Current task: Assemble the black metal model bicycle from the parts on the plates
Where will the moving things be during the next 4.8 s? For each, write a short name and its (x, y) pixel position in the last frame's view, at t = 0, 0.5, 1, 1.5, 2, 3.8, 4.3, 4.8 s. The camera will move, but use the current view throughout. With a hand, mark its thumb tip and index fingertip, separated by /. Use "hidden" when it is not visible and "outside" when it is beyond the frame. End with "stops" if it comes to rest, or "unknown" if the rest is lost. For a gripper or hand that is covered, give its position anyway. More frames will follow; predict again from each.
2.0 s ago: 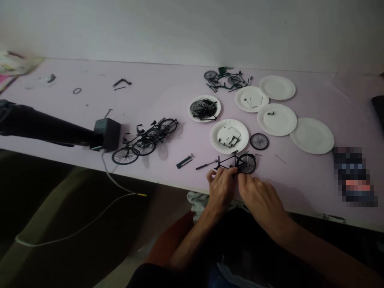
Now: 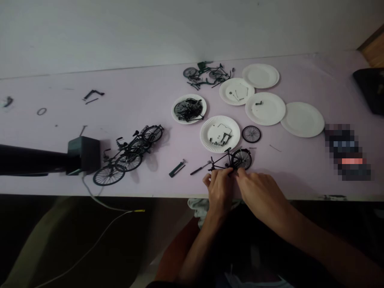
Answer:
black model bicycle frame with rear wheel: (231, 162) (229, 164) (247, 168) (248, 168) (266, 178) (262, 161) (264, 161) (257, 173)
left hand: (229, 174)/(233, 170) (225, 172)/(227, 169) (240, 176)/(242, 174) (225, 181)/(224, 175) (238, 187)/(243, 187) unknown
right hand: (249, 181)/(243, 181) (270, 152)/(269, 147) (257, 167)/(253, 157) (260, 163)/(253, 158) (270, 180)/(258, 173) (263, 172)/(262, 165) (264, 171)/(263, 164) (259, 184)/(257, 174)

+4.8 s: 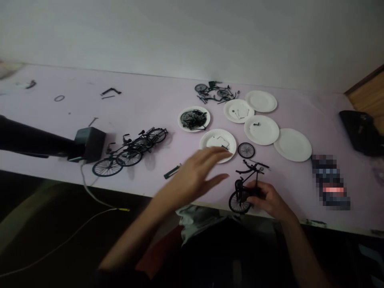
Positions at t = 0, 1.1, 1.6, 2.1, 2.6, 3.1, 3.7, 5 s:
black model bicycle frame with rear wheel: (246, 188) (268, 190) (270, 192) (270, 193) (270, 194) (270, 195) (234, 189) (232, 193)
black spoked model wheel: (246, 150) (246, 150) (246, 150) (246, 150) (246, 150) (252, 147) (201, 174) (214, 177)
left hand: (230, 172)/(233, 155) (231, 174)/(236, 172) unknown
right hand: (247, 199)/(246, 189) (275, 176)/(271, 171) (278, 178)/(275, 173) (278, 179)/(275, 174) (276, 178)/(272, 173) (274, 178)/(270, 172) (229, 171)/(224, 170) (221, 177)/(218, 167)

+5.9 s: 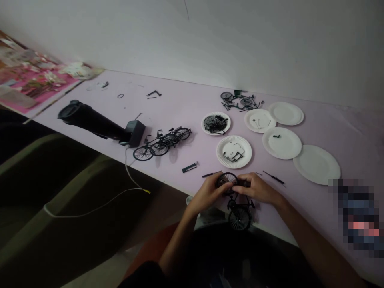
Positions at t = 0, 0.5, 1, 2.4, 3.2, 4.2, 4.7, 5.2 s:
black model bicycle frame with rear wheel: (239, 206) (239, 197) (241, 195) (252, 201) (246, 181) (246, 175) (247, 171) (247, 168)
black spoked model wheel: (227, 183) (232, 173) (235, 171) (243, 176) (250, 159) (257, 157) (259, 155) (258, 153)
right hand: (234, 188)/(233, 190) (235, 179)/(235, 179) (237, 176)/(238, 177) (246, 180)/(250, 183) (250, 163)/(250, 167) (257, 160)/(255, 164) (258, 158)/(255, 161) (258, 157)/(254, 158)

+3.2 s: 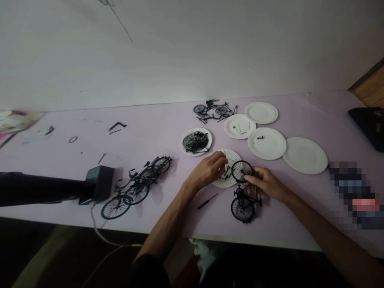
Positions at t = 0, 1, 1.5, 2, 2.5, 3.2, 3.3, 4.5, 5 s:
black model bicycle frame with rear wheel: (245, 198) (243, 191) (243, 187) (242, 183) (242, 184) (243, 188) (243, 188) (244, 191) (249, 198)
black spoked model wheel: (242, 171) (249, 167) (250, 165) (248, 162) (248, 162) (247, 165) (246, 165) (245, 167) (245, 172)
left hand: (224, 165)/(229, 165) (231, 165)/(241, 158) (233, 167)/(232, 167) (236, 171)/(237, 172) (236, 172)/(238, 172) (235, 169)/(238, 165) (234, 168)/(234, 163) unknown
right hand: (243, 177)/(244, 179) (249, 171)/(249, 175) (250, 169)/(247, 172) (249, 167)/(245, 169) (249, 167)/(246, 169) (247, 170)/(245, 171) (247, 171)/(245, 172) (247, 171)/(247, 176) (246, 173)/(246, 178)

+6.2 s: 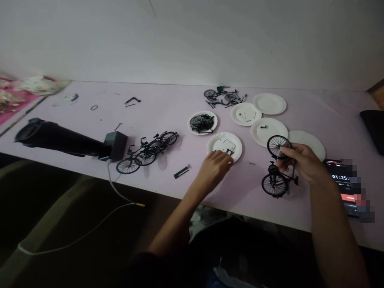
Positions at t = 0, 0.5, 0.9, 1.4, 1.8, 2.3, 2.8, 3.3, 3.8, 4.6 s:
black model bicycle frame with rear wheel: (278, 174) (274, 179) (262, 191) (262, 192) (263, 193) (263, 192) (260, 191) (253, 185) (253, 191) (252, 187)
black spoked model wheel: (279, 147) (268, 153) (250, 169) (249, 170) (249, 170) (250, 170) (249, 168) (244, 164) (242, 173) (238, 171)
thin metal axle pin: (252, 163) (244, 167) (245, 165) (249, 166) (250, 168) hidden hidden hidden hidden hidden
left hand: (234, 163)/(233, 163) (239, 169)/(244, 168) (243, 168)/(245, 167) (248, 168)/(249, 167) (249, 169)/(250, 169) (248, 168)/(249, 169) (242, 165)/(243, 159) (247, 163)/(243, 170) (246, 177)/(241, 175) (241, 173)/(239, 172)
right hand: (277, 148)/(280, 154) (268, 155)/(271, 161) (250, 171)/(250, 173) (248, 172)/(248, 175) (248, 172)/(249, 175) (249, 171)/(248, 174) (250, 170)/(249, 173) (246, 168)/(250, 171) (244, 174)/(245, 174) (244, 172)/(240, 161)

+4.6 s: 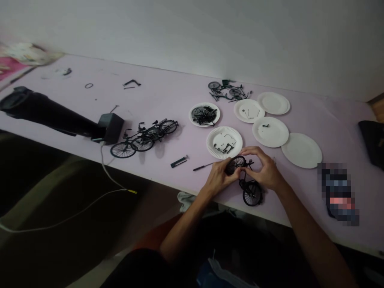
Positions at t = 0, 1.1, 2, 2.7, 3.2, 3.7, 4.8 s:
black model bicycle frame with rear wheel: (250, 182) (239, 185) (241, 181) (253, 176) (253, 180) (253, 180) (253, 183)
black spoked model wheel: (237, 166) (234, 163) (237, 159) (248, 157) (242, 160) (241, 161) (240, 163)
left hand: (240, 169)/(237, 167) (237, 163)/(234, 168) (237, 163)/(237, 166) (250, 159)/(243, 163) (242, 162)/(238, 164) (241, 164)/(238, 166) (242, 168)/(237, 159)
right hand: (243, 167)/(241, 156) (240, 166)/(234, 162) (246, 173)/(242, 155) (249, 153)/(244, 153) (242, 157)/(240, 156) (241, 160)/(238, 158) (243, 161)/(240, 155)

